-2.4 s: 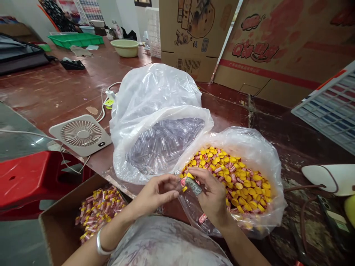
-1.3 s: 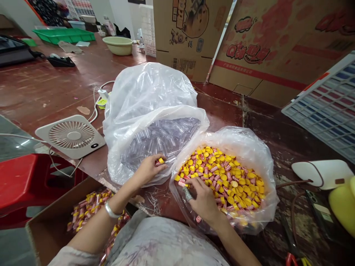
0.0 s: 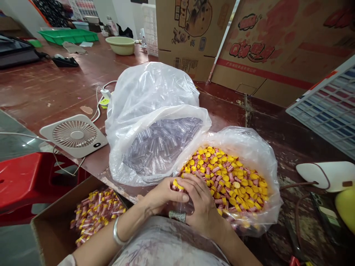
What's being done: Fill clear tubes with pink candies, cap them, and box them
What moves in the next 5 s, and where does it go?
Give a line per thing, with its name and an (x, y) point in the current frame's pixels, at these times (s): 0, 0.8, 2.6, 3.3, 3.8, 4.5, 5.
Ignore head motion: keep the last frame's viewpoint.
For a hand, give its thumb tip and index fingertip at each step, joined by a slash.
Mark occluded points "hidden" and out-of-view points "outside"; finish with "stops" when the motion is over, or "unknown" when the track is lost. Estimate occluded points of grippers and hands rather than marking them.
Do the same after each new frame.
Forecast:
grey-green finger sleeve: (177, 216) (201, 181) (216, 230) (209, 190) (209, 189) (183, 209) (197, 208)
pink candy with yellow cap: (175, 184) (163, 175) hidden hidden hidden hidden hidden
pink candy with yellow cap: (181, 187) (171, 178) hidden hidden hidden hidden hidden
clear candy tube with yellow cap: hidden hidden hidden hidden (171, 176) (186, 193) (163, 161)
left hand: (190, 197)/(190, 189) (177, 188)/(176, 179) unknown
right hand: (183, 200)/(180, 178) (196, 178)/(197, 169) (220, 221)/(206, 215) (217, 189)/(205, 182) (215, 186)/(203, 182) (185, 197)/(183, 178) (208, 206)/(194, 202)

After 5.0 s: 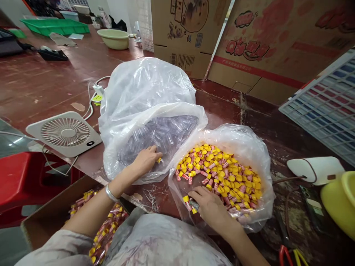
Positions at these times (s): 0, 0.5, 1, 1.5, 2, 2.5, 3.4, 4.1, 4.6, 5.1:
grey-green finger sleeve: (194, 205) (188, 206) (202, 189) (184, 216) (205, 196) (204, 198) (191, 212) (200, 183) (192, 184) (201, 187)
clear candy tube with yellow cap: (159, 160) (165, 181) (175, 193) (175, 186) (158, 169) (150, 167) (168, 207) hidden hidden hidden
clear candy tube with yellow cap: hidden hidden (181, 207) (184, 192) (163, 167) (158, 167) (177, 201) hidden hidden hidden
pink candy with yellow cap: hidden hidden hidden hidden hidden (196, 187) (187, 183) hidden hidden hidden
left hand: (155, 157)/(160, 158) (173, 184)/(175, 177) (185, 201)/(184, 195) (190, 193)/(186, 195) (161, 175)/(164, 173) (164, 175)/(165, 170) (180, 197)/(190, 191) (97, 216)/(96, 216) (131, 169)/(134, 171) (160, 178)/(160, 173)
right hand: (204, 202)/(190, 199) (196, 201)/(185, 197) (197, 185)/(201, 187) (186, 198)/(184, 179) (204, 194)/(198, 180) (206, 196)/(199, 184) (183, 212)/(184, 176) (210, 187)/(195, 175) (202, 185)/(190, 178) (195, 184)/(196, 172)

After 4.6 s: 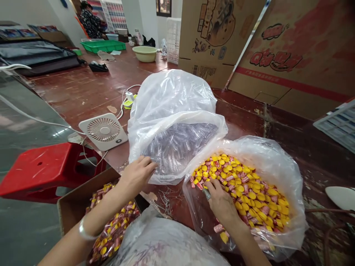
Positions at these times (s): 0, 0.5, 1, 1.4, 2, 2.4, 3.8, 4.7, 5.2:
grey-green finger sleeve: (207, 194) (219, 197) (190, 213) (213, 190) (210, 187) (190, 207) (214, 188) (218, 193) (219, 195)
pink candy with yellow cap: hidden (208, 184) (196, 192) (178, 164) (177, 184) (183, 182) (184, 218) hidden hidden
pink candy with yellow cap: hidden hidden hidden hidden (207, 176) (195, 183) (195, 217) hidden hidden
left hand: (152, 168)/(153, 170) (178, 181)/(177, 176) (200, 196)/(199, 197) (175, 165)/(182, 164) (189, 191)/(192, 186) (197, 188)/(195, 189) (193, 210)/(207, 205) unknown
right hand: (217, 196)/(205, 187) (213, 192)/(215, 180) (197, 202)/(194, 183) (220, 194)/(208, 181) (205, 183)/(208, 173) (194, 196)/(196, 176) (204, 187)/(201, 179) unknown

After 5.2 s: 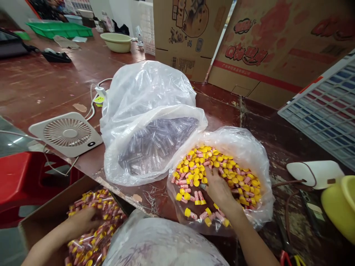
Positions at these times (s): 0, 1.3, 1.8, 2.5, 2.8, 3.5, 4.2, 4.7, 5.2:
grey-green finger sleeve: (204, 186) (179, 205) (219, 186) (207, 194) (207, 204) (201, 197) (181, 208) (200, 198) (207, 191)
clear candy tube with yellow cap: hidden (183, 184) (162, 137) (164, 184) (170, 191) (177, 194) (179, 185) (164, 152) (165, 186)
clear candy tube with yellow cap: hidden hidden hidden hidden hidden hidden (186, 187) (167, 150) (175, 187)
right hand: (212, 185)/(205, 168) (184, 191)/(181, 171) (224, 188)/(214, 173) (217, 195)/(206, 188) (218, 200)/(204, 192) (202, 190)/(194, 184) (183, 196)/(186, 176) (209, 197)/(197, 189) (209, 191)/(195, 186)

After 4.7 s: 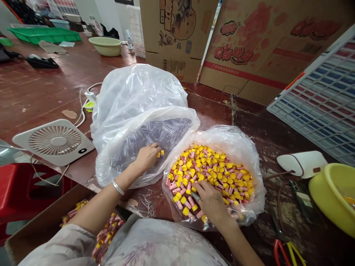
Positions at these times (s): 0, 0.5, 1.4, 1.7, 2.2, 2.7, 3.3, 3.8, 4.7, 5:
grey-green finger sleeve: (196, 197) (201, 189) (187, 210) (203, 182) (206, 182) (204, 186) (195, 191) (195, 190) (196, 189) (178, 170)
clear candy tube with yellow cap: (159, 154) (160, 188) (118, 215) hidden hidden hidden hidden hidden hidden hidden
clear candy tube with yellow cap: (162, 152) (170, 188) (129, 214) hidden hidden hidden hidden hidden hidden hidden
left hand: (157, 154)/(161, 155) (175, 197)/(174, 197) (130, 225)/(131, 217) (78, 224)/(75, 226) (128, 166)/(131, 167) (132, 166)/(133, 162) (184, 196)/(186, 187) (187, 193)/(188, 190) (190, 185)/(190, 186) (176, 169)/(175, 173)
right hand: (205, 195)/(193, 188) (203, 189)/(189, 186) (189, 197)/(185, 178) (211, 183)/(204, 175) (206, 182)/(199, 176) (198, 186)/(195, 181) (196, 192)/(180, 187) (201, 192)/(186, 186) (193, 187)/(195, 192) (200, 189)/(195, 184)

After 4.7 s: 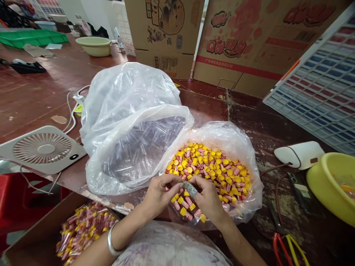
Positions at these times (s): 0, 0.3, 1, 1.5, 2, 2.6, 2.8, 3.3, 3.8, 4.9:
grey-green finger sleeve: (190, 188) (171, 170) (180, 191) (177, 211) (177, 170) (176, 167) (174, 172) (177, 166) stops
left hand: (184, 186)/(184, 186) (168, 170)/(168, 174) (172, 177)/(176, 178) (182, 200)/(180, 205) (171, 179)/(170, 180) (172, 176)/(173, 181) (174, 182)/(176, 185) (177, 177)/(182, 176) (175, 177)/(178, 176) (175, 177)/(177, 177)
right hand: (187, 187)/(189, 192) (194, 189)/(189, 184) (186, 198)/(182, 193) (185, 214)/(181, 216) (201, 206)/(176, 175) (171, 209)/(173, 176) (176, 189)/(172, 180) (176, 189)/(171, 177) (188, 190)/(173, 179) (185, 183)/(178, 178)

